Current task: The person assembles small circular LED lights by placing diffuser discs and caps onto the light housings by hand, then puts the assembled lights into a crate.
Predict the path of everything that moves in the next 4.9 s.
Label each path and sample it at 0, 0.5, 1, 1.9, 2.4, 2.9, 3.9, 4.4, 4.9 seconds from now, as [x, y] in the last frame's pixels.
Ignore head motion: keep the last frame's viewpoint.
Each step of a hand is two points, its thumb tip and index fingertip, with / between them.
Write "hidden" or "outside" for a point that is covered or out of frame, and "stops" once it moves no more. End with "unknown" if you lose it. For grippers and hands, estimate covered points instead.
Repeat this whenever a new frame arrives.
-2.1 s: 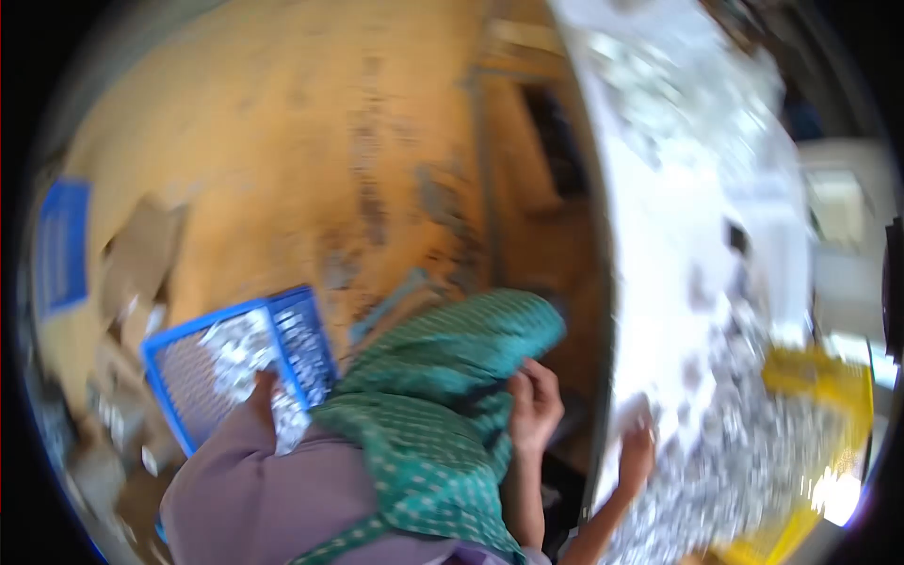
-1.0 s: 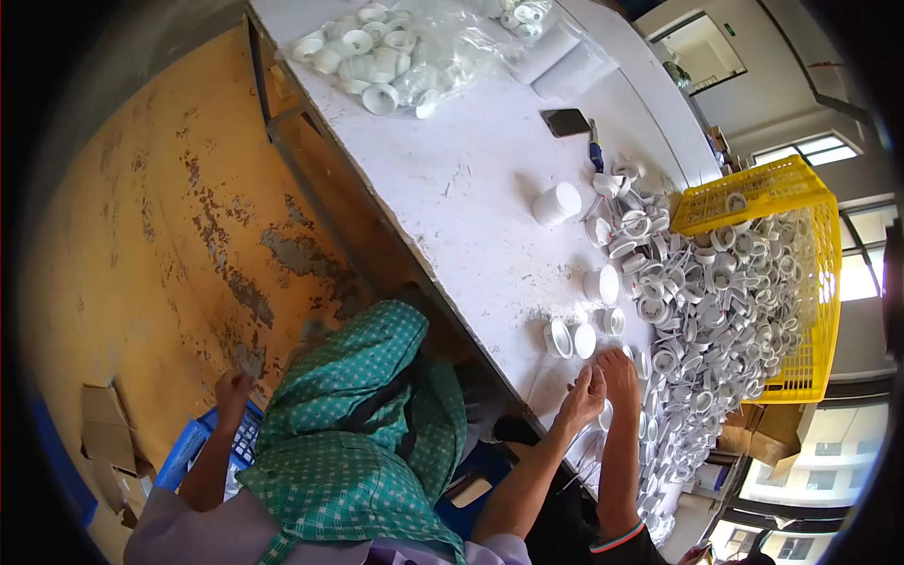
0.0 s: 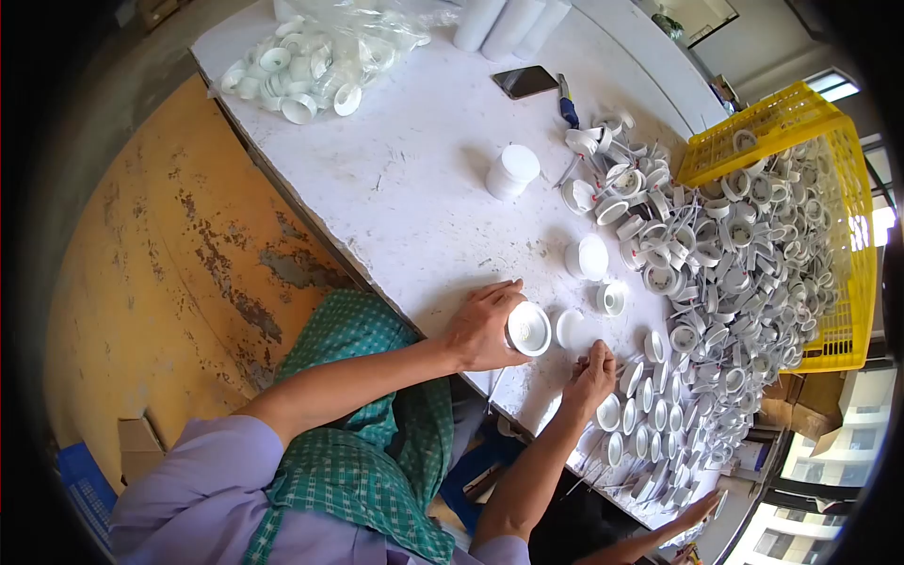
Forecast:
round white LED light housing: [527, 329] [480, 344] [456, 357] [452, 356] [450, 357] [446, 355] [432, 356] [428, 349] [425, 354]
white diffuser disc: [573, 331] [527, 376] [452, 375] [428, 371] [421, 372] [417, 370] [409, 371] [402, 364] [396, 370]
left hand: [525, 355]/[522, 297] [458, 384]/[458, 314] [422, 400]/[422, 329] [400, 401]/[421, 336] [409, 397]/[422, 338] [408, 379]/[418, 337] [404, 377]/[416, 339] [396, 377]/[408, 338] [389, 378]/[407, 344]
right hand: [604, 344]/[598, 351] [544, 381]/[538, 385] [468, 386]/[468, 382] [447, 384]/[448, 377] [441, 383]/[446, 378] [436, 380]/[441, 371] [424, 380]/[425, 370] [416, 377]/[422, 368] [405, 367]/[413, 369]

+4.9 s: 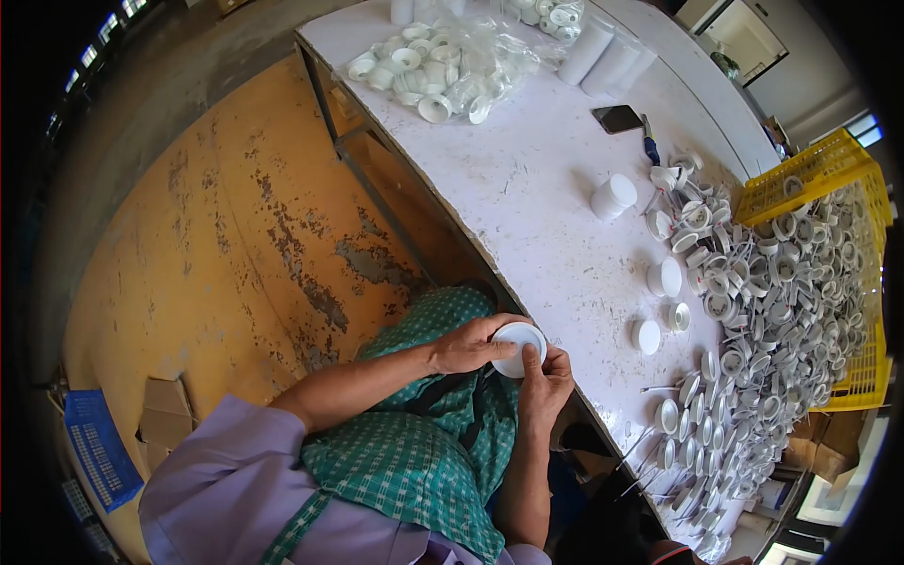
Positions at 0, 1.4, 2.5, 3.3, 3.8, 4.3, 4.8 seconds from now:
round white LED light housing: [517, 349] [410, 313] hidden hidden hidden hidden hidden
white diffuser disc: [517, 349] [410, 313] hidden hidden hidden hidden hidden
round white LED light housing: hidden hidden hidden [632, 378] [632, 378] [583, 357] [558, 343]
left hand: [517, 352]/[532, 326] [410, 331]/[421, 290] [326, 448]/[316, 444] [336, 352]/[334, 355] [590, 402]/[596, 375] [593, 386]/[599, 335] [567, 371]/[572, 315]
right hand: [531, 344]/[532, 349] [431, 313]/[434, 308] [449, 343]/[454, 333] [577, 418]/[586, 415] [620, 400]/[625, 404] [582, 383]/[586, 375] [637, 343]/[663, 340]

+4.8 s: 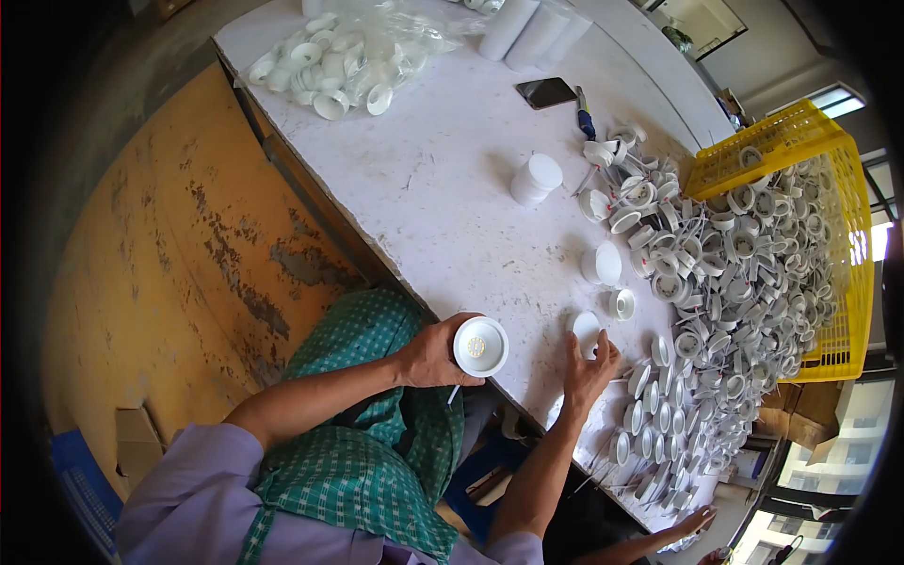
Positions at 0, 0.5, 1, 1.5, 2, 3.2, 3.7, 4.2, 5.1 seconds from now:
round white LED light housing: [480, 346] [479, 351] [478, 355] [467, 362] [465, 361] [461, 363] [460, 363] [458, 362] [451, 365]
white diffuser disc: [588, 333] [593, 338] [494, 371] [467, 370] [464, 367] [459, 370] [457, 369] [454, 366] [447, 370]
left hand: [483, 384]/[486, 320] [478, 389]/[485, 326] [468, 394]/[483, 334] [462, 396]/[475, 345] [460, 388]/[465, 344] [453, 386]/[462, 346] [451, 385]/[461, 346] unknown
right hand: [571, 339]/[603, 334] [576, 345]/[610, 339] [473, 396]/[512, 358] [451, 399]/[487, 359] [475, 382]/[477, 369] [473, 379]/[473, 382] [471, 378]/[472, 378] [468, 376]/[470, 379] [458, 375]/[463, 388]

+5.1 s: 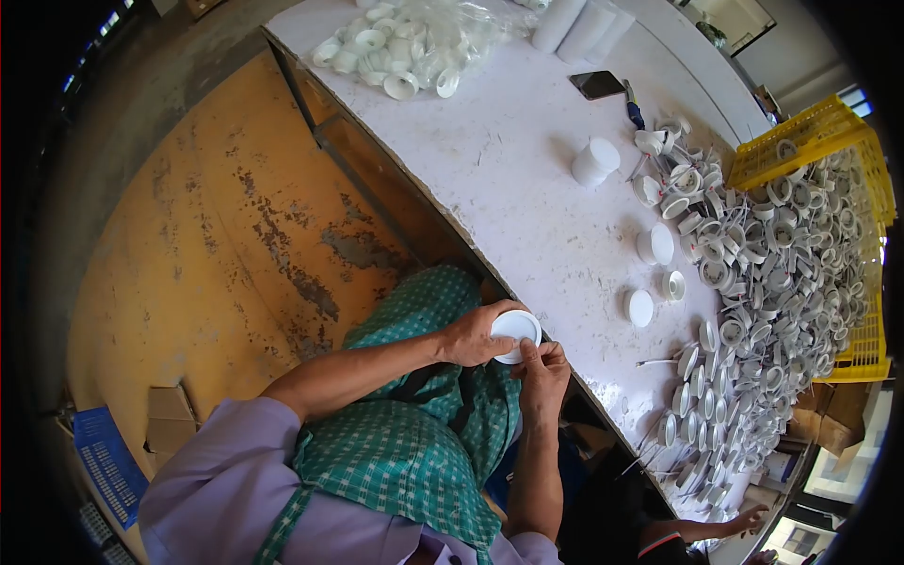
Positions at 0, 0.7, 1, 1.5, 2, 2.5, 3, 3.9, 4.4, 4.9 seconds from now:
round white LED light housing: [516, 336] [484, 331] [324, 300] [268, 442] hidden hidden hidden hidden hidden hidden
white diffuser disc: [516, 336] [484, 331] [324, 300] [268, 442] hidden hidden hidden hidden hidden hidden
round white LED light housing: hidden hidden hidden hidden [548, 340] [631, 350] [636, 341] [610, 339] [552, 324] [544, 332]
left hand: [515, 344]/[525, 313] [488, 332]/[501, 311] [330, 314]/[327, 275] [273, 441]/[266, 434] [289, 475]/[288, 475] [252, 401]/[250, 397] [490, 342]/[497, 329] [585, 367]/[608, 313] [546, 360]/[561, 309] [541, 373]/[557, 315]
right hand: [529, 339]/[532, 353] [498, 336]/[506, 349] [501, 333]/[506, 330] [425, 327]/[433, 329] [431, 330]/[436, 328] [625, 357]/[660, 365] [627, 358]/[651, 363] [579, 359]/[637, 335] [647, 309]/[660, 314] [654, 307]/[658, 307]

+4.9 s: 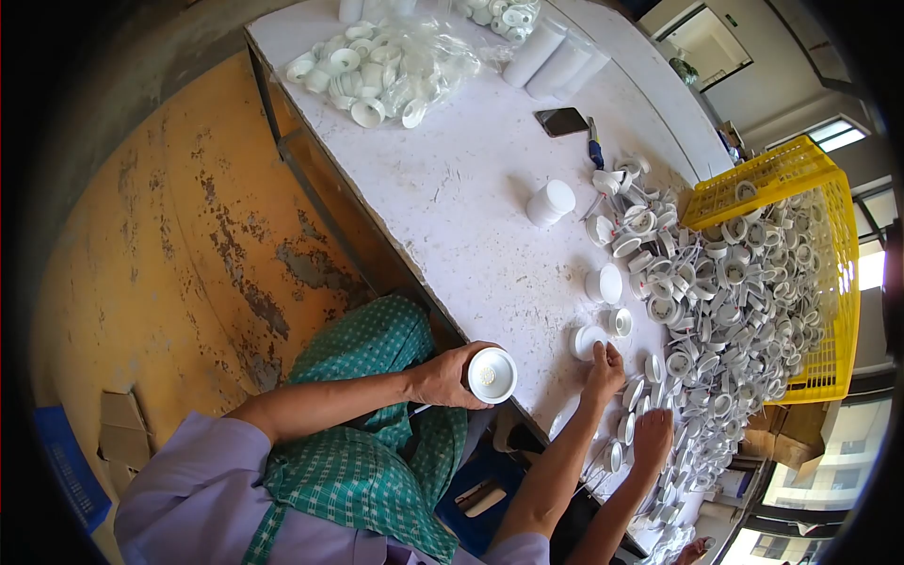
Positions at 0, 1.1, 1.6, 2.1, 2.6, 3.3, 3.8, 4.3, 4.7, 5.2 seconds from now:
round white LED light housing: [490, 374] [473, 372] [468, 377] [471, 378] [469, 374] [469, 373] [465, 374] [463, 375] stops
white diffuser disc: [593, 343] [514, 377] [493, 380] [476, 370] [470, 367] [469, 366] [465, 366] [463, 366] stops
left hand: [487, 409]/[503, 354] [470, 402]/[486, 342] [465, 408]/[486, 344] [466, 409]/[486, 345] [474, 392]/[484, 345] [475, 386]/[483, 345] [471, 385]/[482, 346] [469, 383]/[478, 347] [465, 382]/[476, 350] [461, 360]/[475, 346]
right hand: [600, 343]/[604, 343] [528, 386]/[527, 378] [510, 387]/[508, 380] [496, 379]/[493, 370] [492, 375]/[490, 370] [488, 375]/[487, 370] [485, 375]/[484, 378] [480, 374]/[481, 389] stops

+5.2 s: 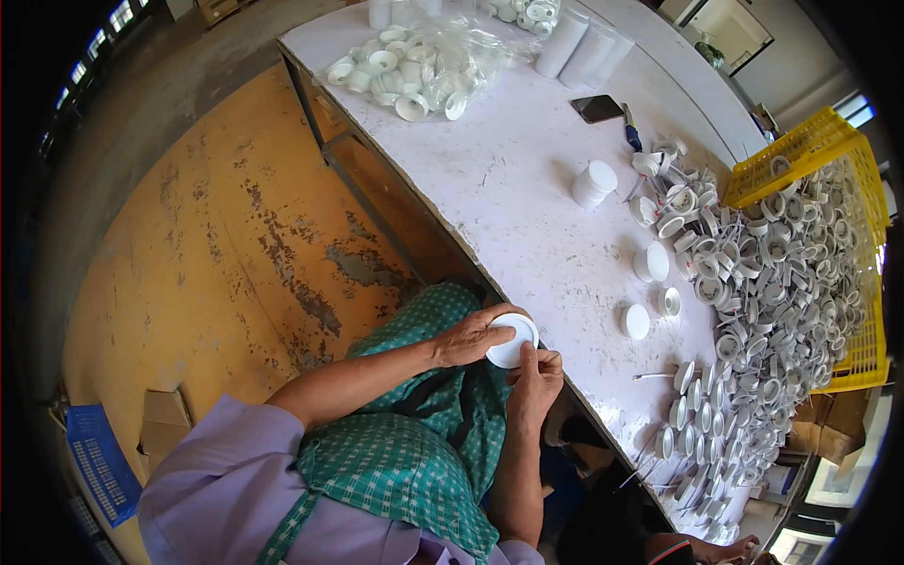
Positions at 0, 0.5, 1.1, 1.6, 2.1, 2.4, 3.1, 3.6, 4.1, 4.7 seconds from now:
round white LED light housing: [511, 340] [497, 333] [399, 301] [293, 321] [282, 468] hidden hidden hidden hidden hidden
white diffuser disc: [511, 340] [497, 333] [399, 301] [293, 321] [282, 468] hidden hidden hidden hidden hidden
white diffuser disc: [637, 322] [637, 322] [637, 322] [637, 322] [637, 322] [637, 322] [637, 322] [638, 322] [635, 330] [548, 355]
left hand: [515, 332]/[528, 320] [495, 321]/[513, 314] [386, 327]/[409, 275] [289, 339]/[291, 305] [287, 470]/[278, 466] [302, 475]/[297, 473] [303, 459]/[300, 453] [270, 433]/[267, 431] [382, 331]/[387, 327] [552, 351]/[546, 353]
right hand: [530, 343]/[531, 359] [537, 344]/[537, 353] outside [264, 557]/outside [201, 494]/[194, 493] [197, 491]/[172, 476] [539, 314]/[552, 305] [623, 319]/[651, 327] [613, 336]/[647, 330] [557, 361]/[551, 358]

